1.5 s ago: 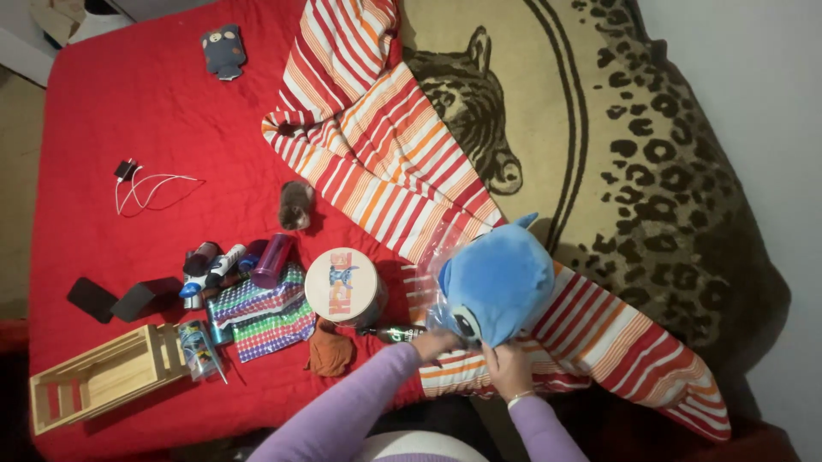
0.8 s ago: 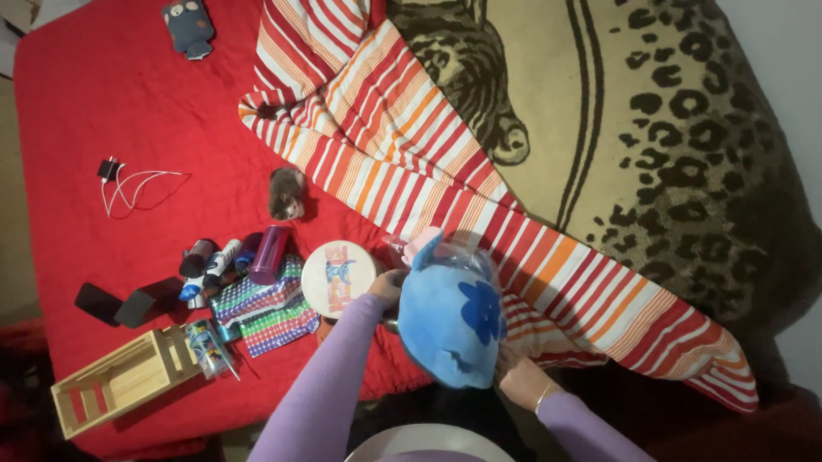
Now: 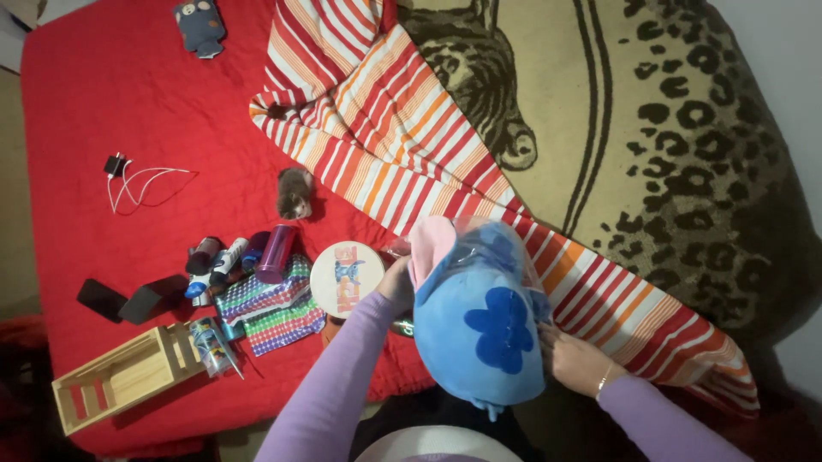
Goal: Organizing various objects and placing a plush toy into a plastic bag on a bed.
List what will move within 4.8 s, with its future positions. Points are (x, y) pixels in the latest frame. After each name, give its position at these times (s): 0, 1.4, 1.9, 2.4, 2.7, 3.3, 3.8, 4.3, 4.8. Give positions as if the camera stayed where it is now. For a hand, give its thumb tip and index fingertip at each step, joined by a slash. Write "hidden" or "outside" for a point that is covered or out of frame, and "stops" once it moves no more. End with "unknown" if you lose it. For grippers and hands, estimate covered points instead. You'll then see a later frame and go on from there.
blue Stitch plush toy: (480, 314) (479, 328) (468, 325) (476, 317) stops
clear plastic bag: (485, 257) (464, 271) (457, 270) (460, 274) (462, 278) (458, 277) (457, 274) (463, 278) (466, 275)
left hand: (422, 258)/(442, 260) (432, 315)/(436, 296) (413, 310)/(423, 299) (430, 317)/(429, 304) (421, 318)/(415, 299) (437, 304)/(436, 299) (442, 309)/(428, 300) (436, 311)/(407, 296) (410, 310)/(404, 309)
right hand: (561, 367)/(566, 363) (545, 342)/(538, 340) (450, 304)/(450, 296) (441, 337)/(441, 327) (442, 333)/(439, 322) (452, 331)/(448, 326) (476, 310)/(477, 290) (530, 313)/(537, 312) (540, 328)/(546, 332)

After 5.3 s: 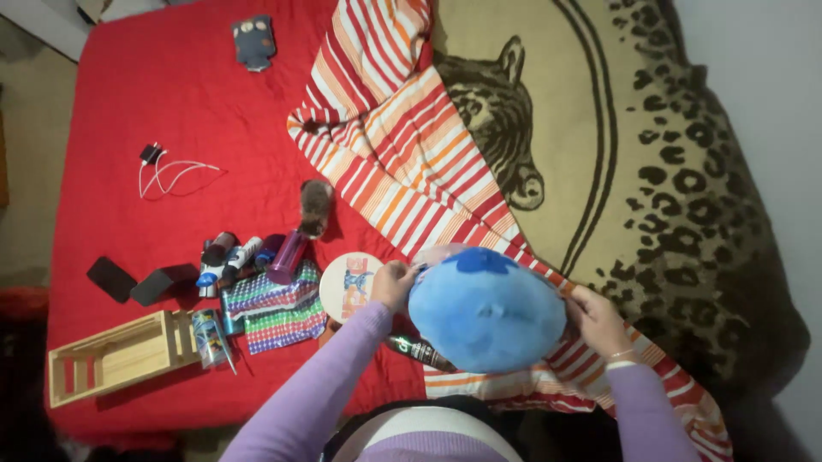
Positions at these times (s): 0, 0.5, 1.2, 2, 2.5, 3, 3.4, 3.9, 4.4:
blue Stitch plush toy: (487, 309) (496, 304) (512, 301) (509, 319) (493, 318) (493, 323) (494, 313) (502, 331) (500, 330)
clear plastic bag: (482, 289) (480, 320) (504, 315) (499, 330) (490, 333) (487, 340) (489, 333) (495, 345) (497, 341)
left hand: (416, 268)/(409, 273) (424, 264)/(411, 275) (434, 260)/(428, 259) (447, 280)/(434, 273) (433, 293)/(429, 299) (438, 312)/(429, 307) (449, 327)/(441, 318) (447, 303)/(440, 306) (441, 308)/(441, 300)
right hand: (566, 301)/(558, 300) (579, 302)/(593, 315) (603, 317)/(618, 313) (591, 331)/(602, 322) (560, 331)/(574, 328) (546, 351)/(551, 351) (520, 365)/(521, 365) (512, 398)/(513, 407) (550, 377)/(560, 370)

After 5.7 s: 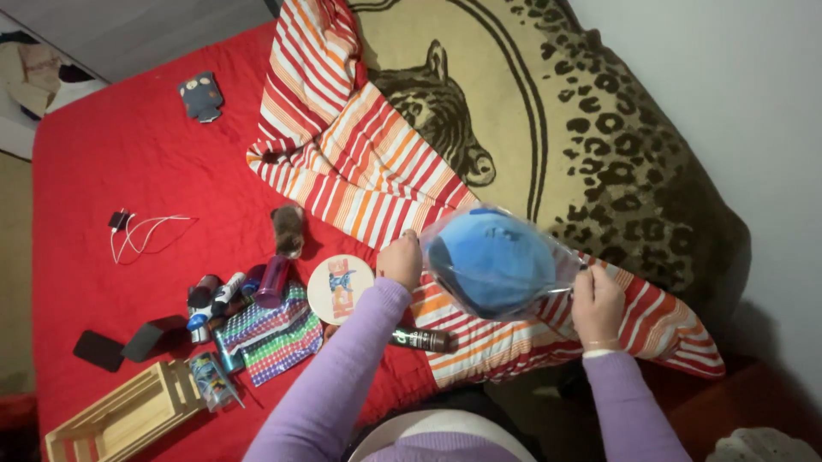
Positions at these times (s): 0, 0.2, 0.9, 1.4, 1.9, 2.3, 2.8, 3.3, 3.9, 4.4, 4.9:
blue Stitch plush toy: (493, 263) (493, 263) (486, 271) (484, 273) (481, 273) (484, 275) (483, 276) (491, 274) (480, 262) (497, 255) (488, 191)
clear plastic bag: (497, 264) (499, 263) (496, 268) (492, 273) (491, 273) (494, 274) (494, 275) (503, 273) (483, 260) (492, 250) (487, 186)
left hand: (411, 242)/(408, 243) (410, 236)/(406, 240) (416, 245)/(409, 252) (429, 262)/(426, 239) (412, 236)/(412, 234) (405, 233)/(410, 229) (432, 239)/(436, 227) (420, 233)/(420, 238) (417, 223)/(417, 222) (411, 212)/(409, 207) (417, 269)/(417, 267)
right hand: (584, 269)/(581, 288) (592, 269)/(588, 281) (585, 276)/(589, 288) (567, 294)/(580, 305) (575, 289)/(574, 279) (593, 282)/(589, 284) (587, 286)/(593, 286) (599, 267)/(600, 268) (552, 276)/(561, 274) (544, 235)/(535, 226) (535, 135)/(533, 140)

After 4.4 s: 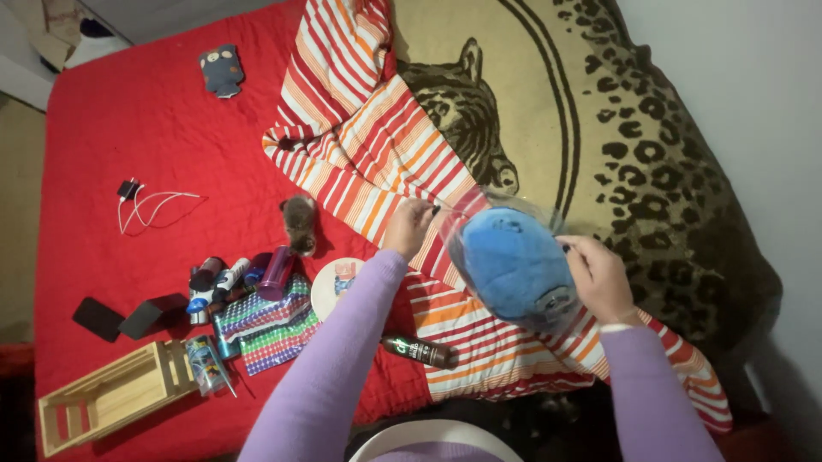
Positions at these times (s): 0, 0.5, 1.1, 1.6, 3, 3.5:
blue Stitch plush toy: (515, 266) (512, 198) (568, 152) (569, 156) (547, 131) (547, 131)
clear plastic bag: (511, 261) (511, 193) (577, 149) (580, 152) (555, 129) (555, 129)
left hand: (431, 212)/(429, 206) (428, 270)/(428, 268) (422, 280)/(422, 281) (419, 288)/(419, 286) (441, 379)/(435, 383) (489, 432)/(483, 432)
right hand: (571, 251)/(561, 241) (567, 146)/(564, 150) (645, 193)/(627, 193) (656, 199)/(645, 199) outside outside

